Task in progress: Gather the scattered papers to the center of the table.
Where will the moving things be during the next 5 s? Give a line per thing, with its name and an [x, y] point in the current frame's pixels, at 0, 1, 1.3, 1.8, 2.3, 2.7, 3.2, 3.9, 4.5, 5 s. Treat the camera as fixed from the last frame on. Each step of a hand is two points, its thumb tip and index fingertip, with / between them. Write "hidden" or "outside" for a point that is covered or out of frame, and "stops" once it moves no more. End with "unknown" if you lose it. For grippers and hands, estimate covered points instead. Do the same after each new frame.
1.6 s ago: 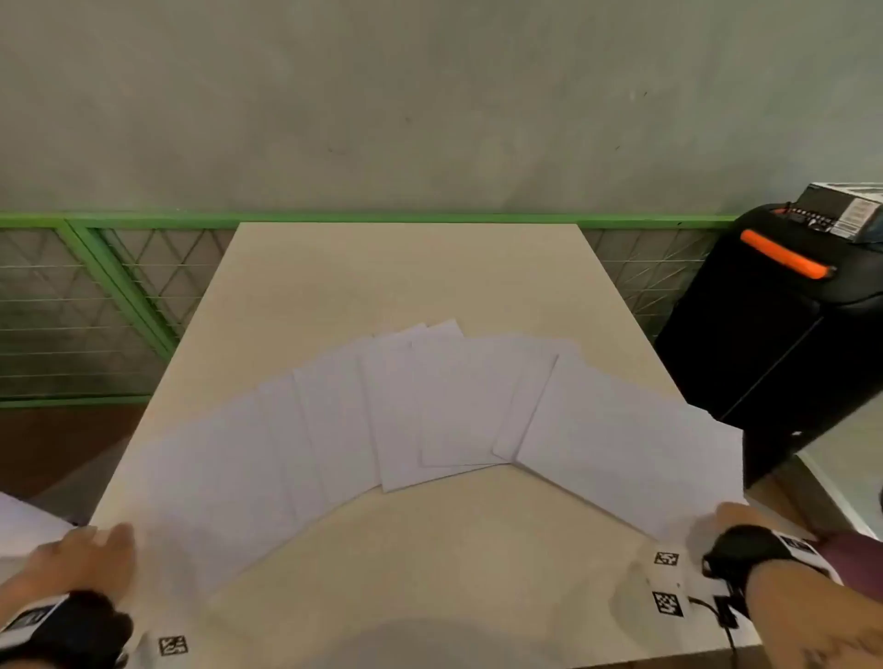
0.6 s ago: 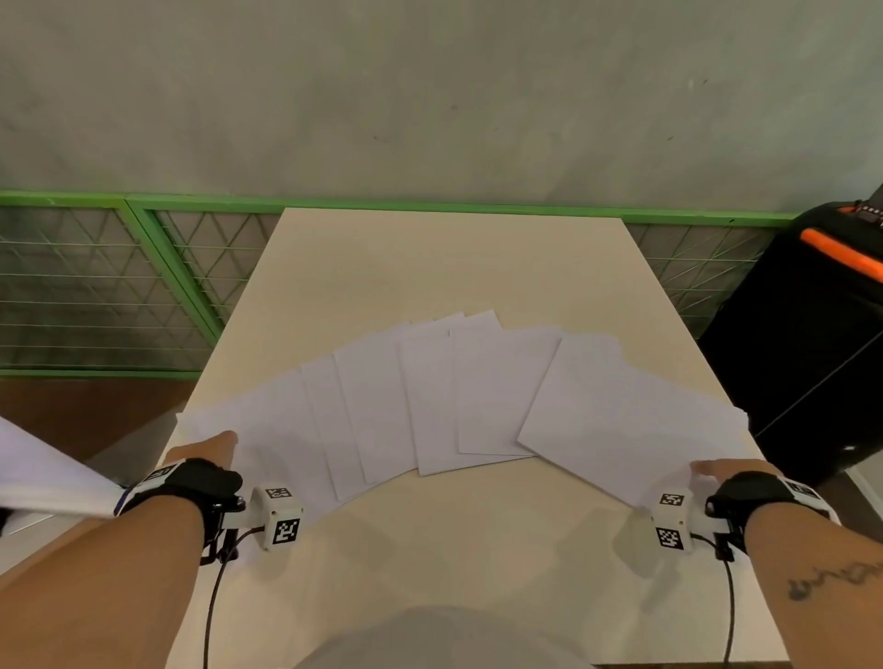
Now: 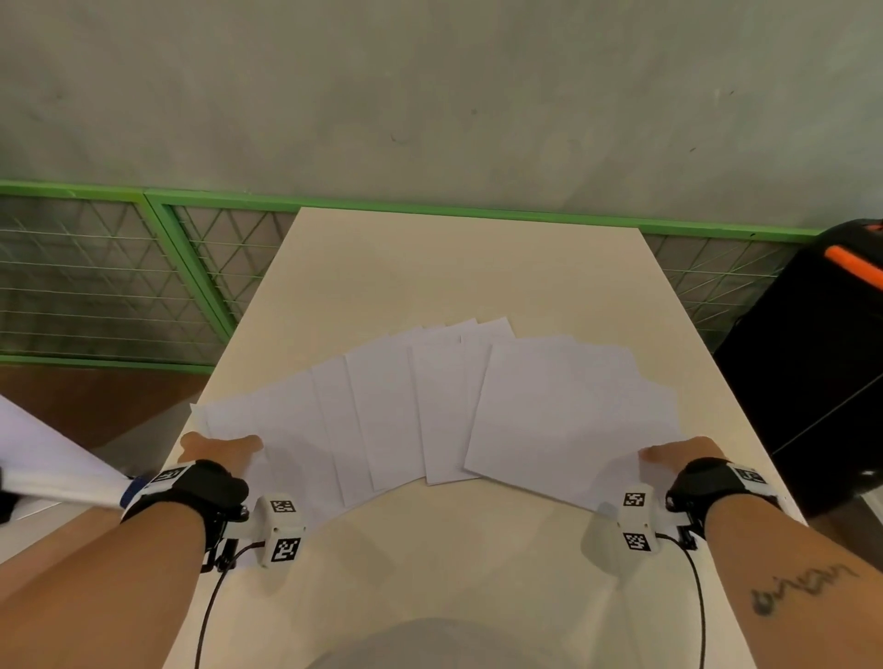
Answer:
stack of white paper sheets: [448, 417] [407, 420] [390, 423] [382, 431] [377, 433] [379, 434] [386, 432] [398, 434] [373, 463] [401, 503]
left hand: [265, 442]/[211, 444] [259, 453]/[206, 447] [264, 446]/[216, 444] [258, 451]/[220, 446] [258, 445]/[219, 443] [242, 468]/[221, 455] [274, 438]/[244, 441] [292, 443]/[255, 438] [261, 489]/[233, 476] [281, 507]/[257, 477]
right hand: [643, 464]/[665, 466] [560, 411]/[579, 411] [525, 402]/[544, 395] [484, 405]/[502, 386] [404, 449]/[431, 398] [412, 434]/[435, 388] [465, 402]/[493, 371] [493, 414]/[526, 378] [449, 450]/[480, 410] [470, 447]/[497, 411]

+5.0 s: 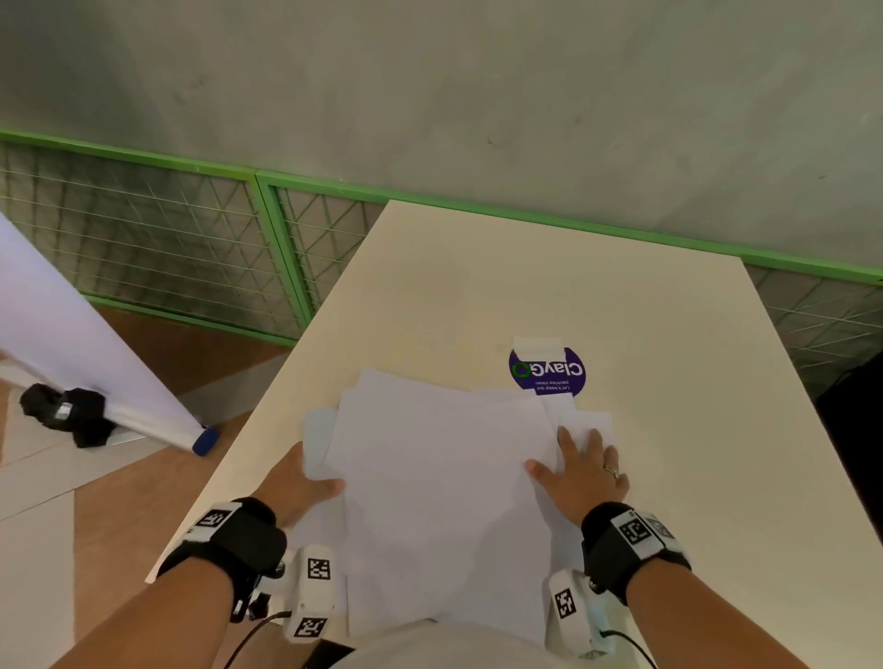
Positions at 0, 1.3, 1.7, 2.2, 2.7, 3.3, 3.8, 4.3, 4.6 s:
stack of white paper sheets: [448, 499] [532, 479] [563, 485] [555, 485] [536, 475] [531, 472] [530, 474] [517, 472] [521, 477]
left hand: [344, 480]/[325, 447] [413, 440]/[363, 394] [444, 441]/[419, 400] [418, 442]/[430, 436] [433, 440]/[419, 416] [439, 444]/[410, 420] [445, 454]/[417, 409] [435, 455]/[406, 435] [429, 458]/[410, 444]
right hand: [530, 458]/[562, 427] [632, 492]/[691, 470] [669, 491]/[734, 499] [691, 499]/[722, 518] [650, 486]/[677, 481] [652, 486]/[668, 499] [634, 484]/[639, 498] stops

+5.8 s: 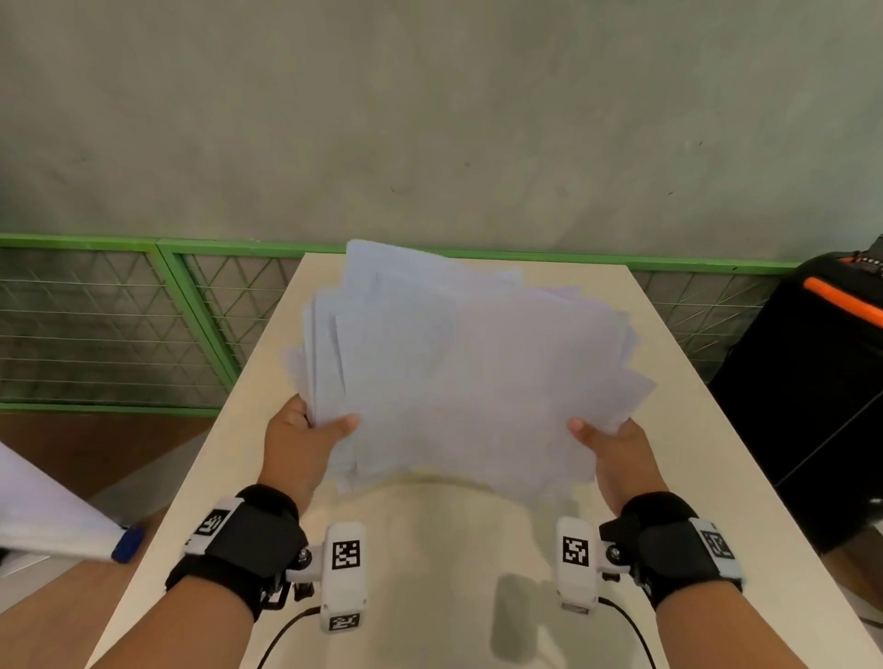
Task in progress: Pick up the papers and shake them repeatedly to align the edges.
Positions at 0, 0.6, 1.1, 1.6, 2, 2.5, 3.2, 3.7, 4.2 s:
stack of white paper sheets: [466, 379] [458, 425] [451, 430] [454, 404] [457, 391] [458, 374] [455, 404] [452, 375] [417, 385]
left hand: [357, 418]/[345, 396] [351, 454]/[343, 420] [357, 440]/[348, 405] [355, 407]/[350, 380] [356, 394]/[352, 366] [364, 379]/[360, 357] [362, 391]/[353, 366] [359, 368]/[349, 345] [328, 371]/[315, 354]
right hand: [566, 419]/[570, 399] [566, 450]/[570, 419] [536, 442]/[547, 398] [551, 412]/[560, 388] [553, 406]/[558, 384] [547, 389]/[551, 376] [529, 399]/[538, 385] [542, 375]/[548, 359] [493, 371]/[503, 351]

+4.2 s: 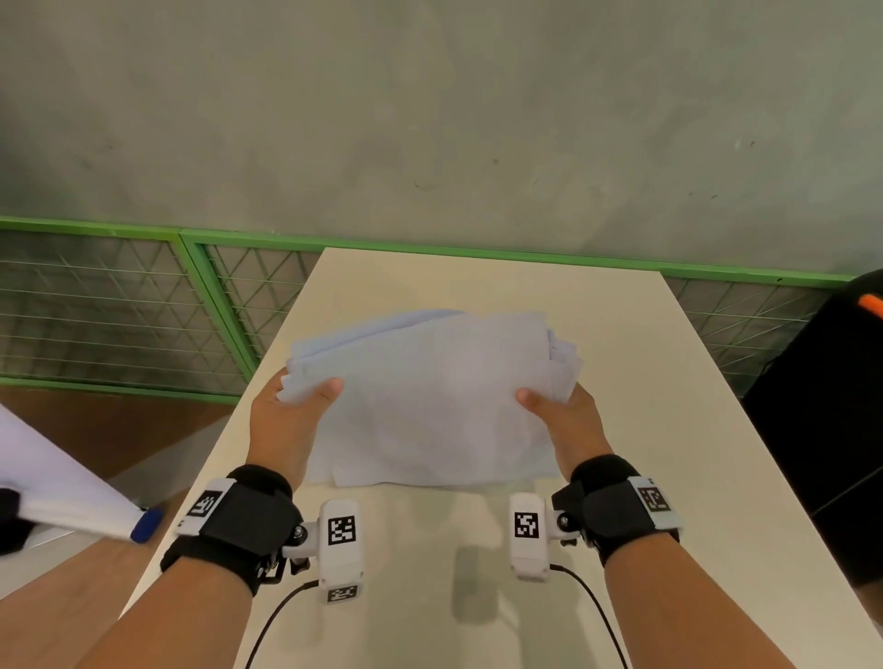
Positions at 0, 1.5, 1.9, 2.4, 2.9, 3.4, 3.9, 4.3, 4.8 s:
stack of white paper sheets: [433, 403] [455, 411] [449, 406] [455, 403] [458, 407] [455, 401] [458, 403] [468, 415] [470, 418]
left hand: [341, 383]/[329, 366] [367, 408]/[355, 377] [374, 421]/[362, 390] [369, 409]/[362, 385] [384, 402]/[368, 366] [385, 410]/[359, 374] [368, 398]/[365, 372] [378, 388]/[366, 364] [359, 330]/[355, 353]
right hand: [516, 391]/[527, 370] [534, 417]/[551, 388] [514, 414]/[535, 380] [543, 402]/[546, 387] [522, 412]/[541, 381] [528, 418]/[555, 374] [546, 421]/[546, 396] [552, 416]/[560, 397] [546, 409]/[572, 376]

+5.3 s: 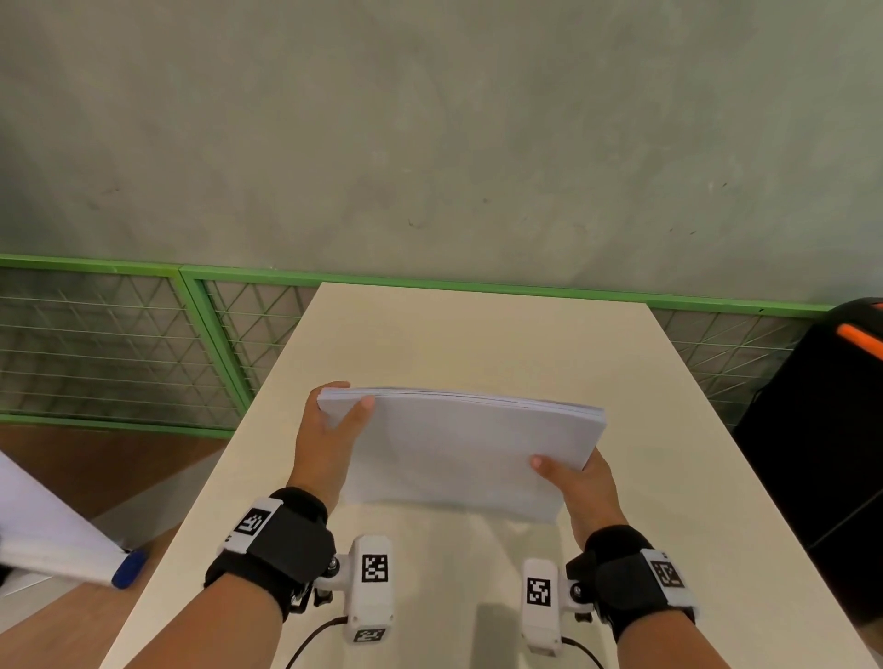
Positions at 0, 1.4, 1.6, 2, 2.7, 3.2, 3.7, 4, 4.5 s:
stack of white paper sheets: [457, 452] [451, 450] [447, 456] [462, 431] [464, 435] [466, 435] [461, 436] stops
left hand: [373, 396]/[356, 384] [379, 460]/[371, 433] [375, 461]/[372, 436] [371, 435]/[355, 427] [398, 419]/[393, 395] [412, 407]/[396, 372] [411, 432]/[405, 401] [408, 432]/[404, 403] [409, 439]/[407, 408]
right hand: [524, 459]/[545, 434] [505, 437]/[497, 403] [456, 425]/[435, 389] [485, 392]/[470, 380] [526, 434]/[529, 414] [544, 390]/[534, 339] [488, 392]/[494, 316] [463, 403]/[455, 328] [521, 393]/[514, 346]

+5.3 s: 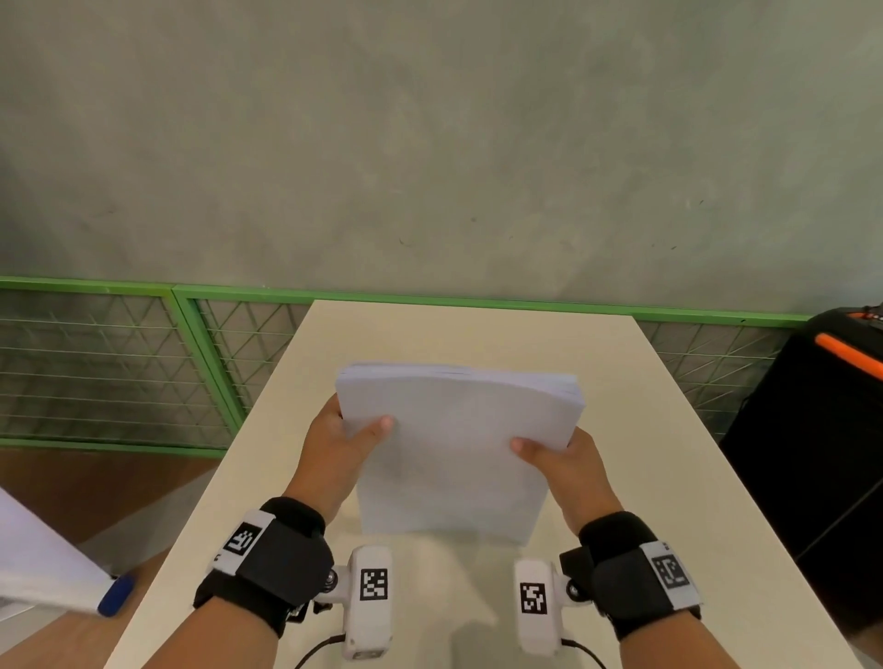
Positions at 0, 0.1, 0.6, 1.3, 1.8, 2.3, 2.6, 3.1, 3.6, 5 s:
stack of white paper sheets: [453, 450] [455, 447] [463, 451] [464, 452] [461, 450] [450, 452] [471, 442] [477, 425] [462, 449] [453, 472]
left hand: [398, 419]/[385, 391] [398, 414]/[389, 390] [393, 368]/[384, 378] [397, 370]/[383, 352] [401, 414]/[400, 393] [398, 418]/[399, 391] [390, 432]/[389, 423] [368, 417]/[352, 384] [370, 445]/[365, 420] [374, 451]/[372, 426]
right hand: [506, 441]/[516, 423] [512, 438]/[521, 423] [525, 414]/[543, 392] [520, 428]/[530, 414] [539, 391]/[546, 385] [457, 387]/[443, 376] [499, 383]/[482, 382] [592, 403]/[588, 398] [562, 459]/[557, 438] [528, 447]/[511, 415]

